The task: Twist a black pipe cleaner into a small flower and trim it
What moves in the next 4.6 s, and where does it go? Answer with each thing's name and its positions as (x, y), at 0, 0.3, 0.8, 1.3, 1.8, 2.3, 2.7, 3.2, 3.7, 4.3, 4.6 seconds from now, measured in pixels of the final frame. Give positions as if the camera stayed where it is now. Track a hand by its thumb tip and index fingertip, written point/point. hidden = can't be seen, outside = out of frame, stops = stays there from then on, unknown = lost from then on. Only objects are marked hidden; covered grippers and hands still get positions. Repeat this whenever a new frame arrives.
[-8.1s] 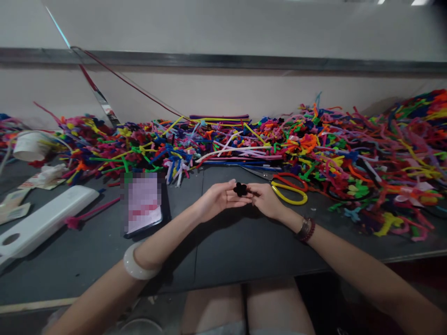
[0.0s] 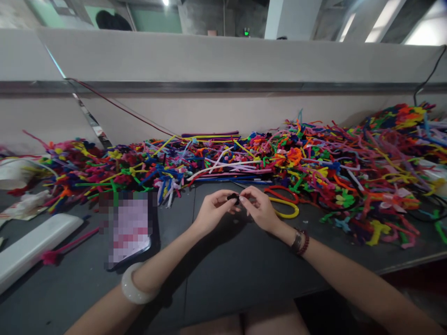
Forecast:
left hand: (236, 200)/(237, 195) (236, 199)/(236, 200) (231, 195)/(234, 194) (235, 201)/(234, 202) (234, 200)/(232, 196) (234, 202)/(235, 200) (235, 204)/(236, 202) (234, 202)/(233, 201) (236, 204)/(236, 204) (236, 205)/(237, 206) (232, 196)/(236, 200)
right hand: (242, 198)/(239, 199) (238, 202)/(237, 204) (238, 201)/(238, 203) (237, 204)/(238, 208) (238, 202)/(237, 206) (239, 201)/(237, 204) (238, 202)/(238, 205) (236, 205)/(237, 206) (236, 207)/(237, 210) (237, 202)/(240, 211) (238, 202)/(239, 207)

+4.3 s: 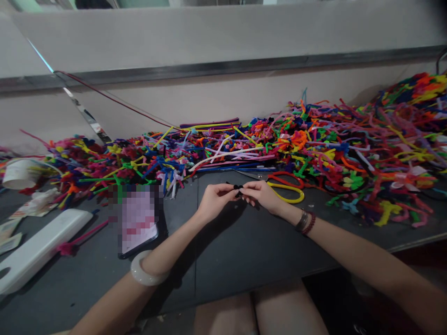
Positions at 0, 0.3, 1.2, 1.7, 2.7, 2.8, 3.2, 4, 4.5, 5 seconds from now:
left hand: (239, 192)/(240, 193) (234, 184)/(239, 187) (237, 191)/(238, 190) (238, 192)/(239, 192) (237, 189)/(235, 184) (237, 190)/(235, 184) (230, 182)/(234, 182) (236, 187)/(235, 184) (238, 189)/(238, 189) (238, 190)/(237, 188)
right hand: (240, 189)/(244, 198) (240, 189)/(243, 194) (242, 191)/(238, 189) (242, 192)/(238, 192) (240, 190)/(241, 192) (240, 190)/(241, 193) (240, 189)/(242, 190) stops

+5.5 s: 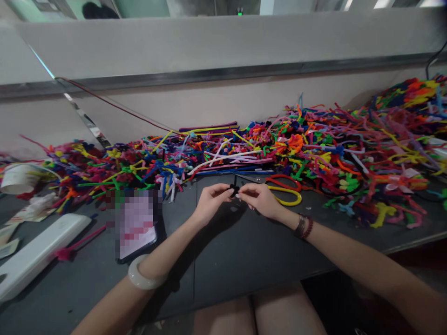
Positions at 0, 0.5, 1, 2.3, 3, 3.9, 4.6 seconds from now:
left hand: (234, 190)/(234, 188) (233, 189)/(234, 190) (233, 188)/(232, 189) (238, 194)/(240, 195) (237, 191)/(238, 189) (238, 194)/(239, 194) (236, 191)/(234, 186)
right hand: (239, 195)/(239, 197) (240, 192)/(240, 195) (239, 194)/(240, 198) (240, 191)/(242, 194) (242, 187)/(243, 192) (241, 189)/(241, 192) (242, 186)/(241, 190)

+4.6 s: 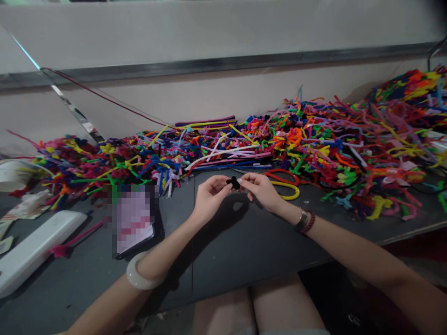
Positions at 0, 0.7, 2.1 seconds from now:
left hand: (234, 185)/(231, 180) (232, 188)/(232, 182) (234, 191)/(235, 192)

